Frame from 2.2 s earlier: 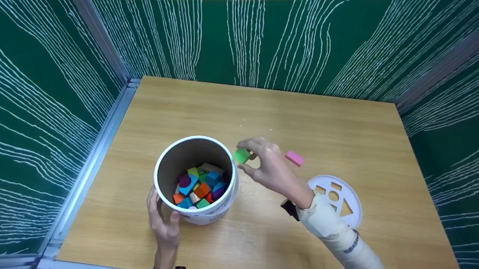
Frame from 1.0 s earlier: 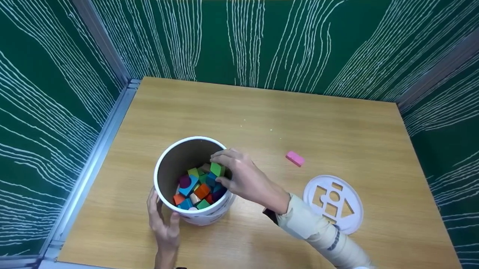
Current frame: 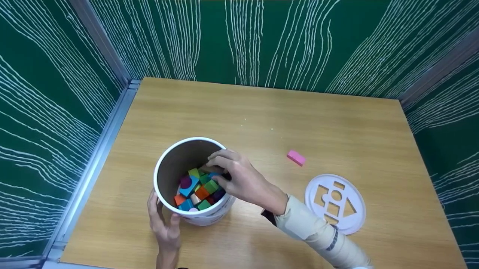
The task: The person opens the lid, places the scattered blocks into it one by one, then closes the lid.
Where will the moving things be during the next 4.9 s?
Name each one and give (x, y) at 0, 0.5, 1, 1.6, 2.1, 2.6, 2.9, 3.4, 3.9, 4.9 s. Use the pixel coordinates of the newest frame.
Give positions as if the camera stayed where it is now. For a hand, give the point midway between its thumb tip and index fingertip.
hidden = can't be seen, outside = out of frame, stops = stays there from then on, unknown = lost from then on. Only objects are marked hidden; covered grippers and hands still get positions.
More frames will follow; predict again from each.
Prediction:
right hand: (219, 173) (229, 167) (243, 161) (260, 156) (272, 154) (282, 153) (287, 153) (297, 153) (300, 157) (301, 157)

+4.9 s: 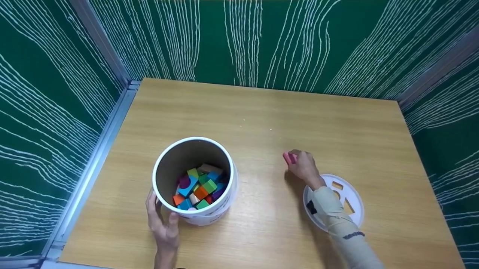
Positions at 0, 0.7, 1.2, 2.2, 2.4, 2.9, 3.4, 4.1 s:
pink rectangular block: (290, 158) (294, 152) (292, 150) (279, 143) (275, 142) (261, 143) (239, 152) (223, 159)
right hand: (299, 157) (303, 153) (306, 150) (295, 141) (291, 140) (275, 140) (249, 149) (230, 157)

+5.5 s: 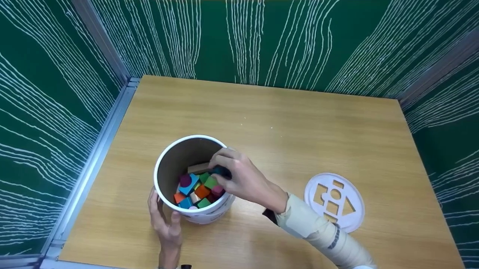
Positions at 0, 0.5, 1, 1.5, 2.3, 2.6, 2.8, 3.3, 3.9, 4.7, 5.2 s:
right hand: (220, 172) (242, 170) (272, 172) (309, 176) (358, 195) (370, 204) (371, 209) (373, 215) (375, 220) (371, 213) (367, 205)

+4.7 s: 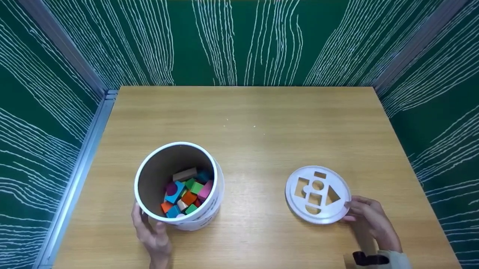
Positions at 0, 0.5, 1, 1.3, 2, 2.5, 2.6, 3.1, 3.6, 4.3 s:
white shape-sorter lid: (318, 194) (312, 191) (311, 173) (297, 156) (232, 148) (193, 161) (186, 167) (174, 181) stops
left hand: (158, 205) (159, 205) (159, 205) (159, 205) (160, 205) (160, 206) (160, 206) (165, 206) stops
right hand: (356, 199) (350, 191) (337, 184) (317, 181) (261, 175) (233, 181) (227, 183) (220, 189) (216, 182) (216, 186)

